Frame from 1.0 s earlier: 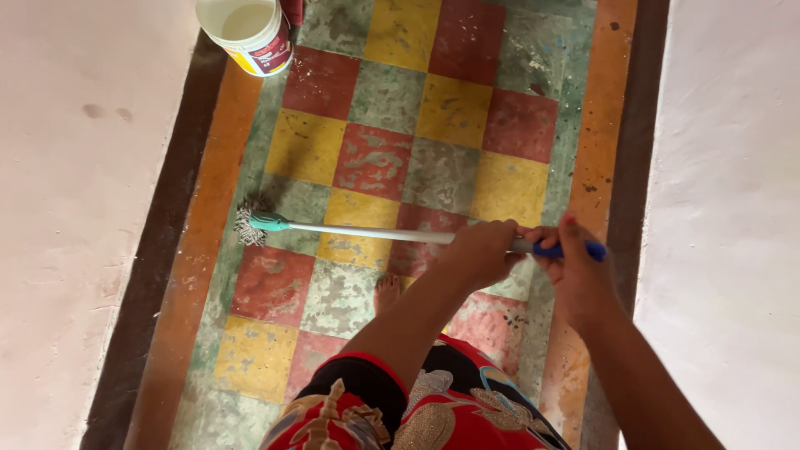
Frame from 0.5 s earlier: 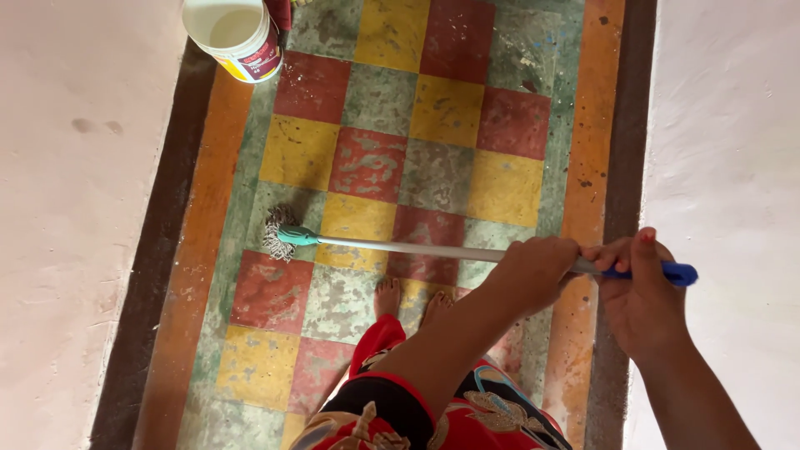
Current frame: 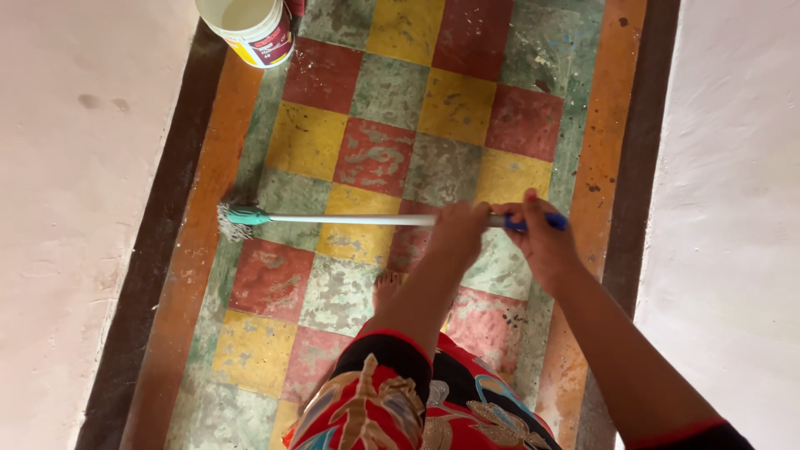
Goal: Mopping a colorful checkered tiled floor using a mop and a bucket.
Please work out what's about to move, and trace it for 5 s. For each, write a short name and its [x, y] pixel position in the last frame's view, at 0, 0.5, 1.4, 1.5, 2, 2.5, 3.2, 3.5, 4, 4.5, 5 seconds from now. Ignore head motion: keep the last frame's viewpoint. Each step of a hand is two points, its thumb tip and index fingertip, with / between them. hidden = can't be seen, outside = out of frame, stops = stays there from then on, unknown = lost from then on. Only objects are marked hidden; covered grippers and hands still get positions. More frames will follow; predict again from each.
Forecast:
string mop with silver pole and blue grip: [381, 220] [421, 224] [423, 217] [408, 211] [338, 202] [390, 184] [321, 199] [341, 189] [358, 192] [309, 198] [374, 199]
left hand: [482, 226]/[486, 217] [526, 240]/[540, 221] [524, 240]/[545, 222] [508, 234]/[527, 215] [441, 222]/[440, 207] [533, 196]/[518, 188] [435, 216]/[428, 208] [472, 199]/[455, 192] [481, 207]/[467, 199] [418, 215]/[411, 208] [492, 221]/[503, 204]
right hand: [537, 195]/[524, 217] [607, 202]/[589, 225] [616, 191]/[598, 222] [592, 185]/[578, 215] [485, 179]/[477, 203] [645, 124]/[594, 189] [479, 166]/[471, 194] [520, 138]/[513, 173] [540, 140]/[528, 189] [460, 164]/[451, 195] [578, 162]/[556, 206]

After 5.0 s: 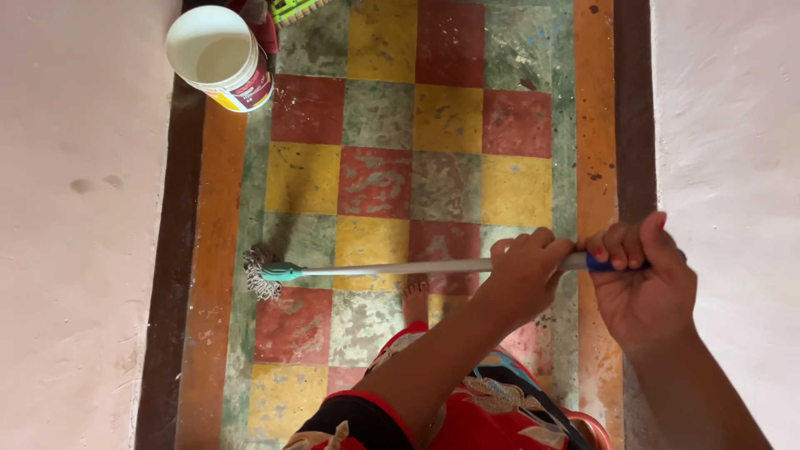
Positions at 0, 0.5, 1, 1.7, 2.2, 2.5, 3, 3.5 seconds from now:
string mop with silver pole and blue grip: [431, 266] [394, 278] [392, 269] [359, 267] [409, 266] [434, 268] [402, 264] [367, 264]
left hand: [558, 269]/[568, 251] [497, 278]/[507, 268] [488, 267]/[509, 252] [454, 279]/[470, 256] [512, 278]/[530, 266] [540, 283]/[562, 271] [504, 274]/[520, 263] [466, 266]/[470, 260]
right hand: [663, 214]/[644, 259] [568, 241]/[559, 274] [577, 226]/[569, 260] [517, 236]/[507, 266] [619, 233]/[601, 275] [654, 238]/[634, 285] [577, 239]/[569, 271] [529, 230]/[517, 259]

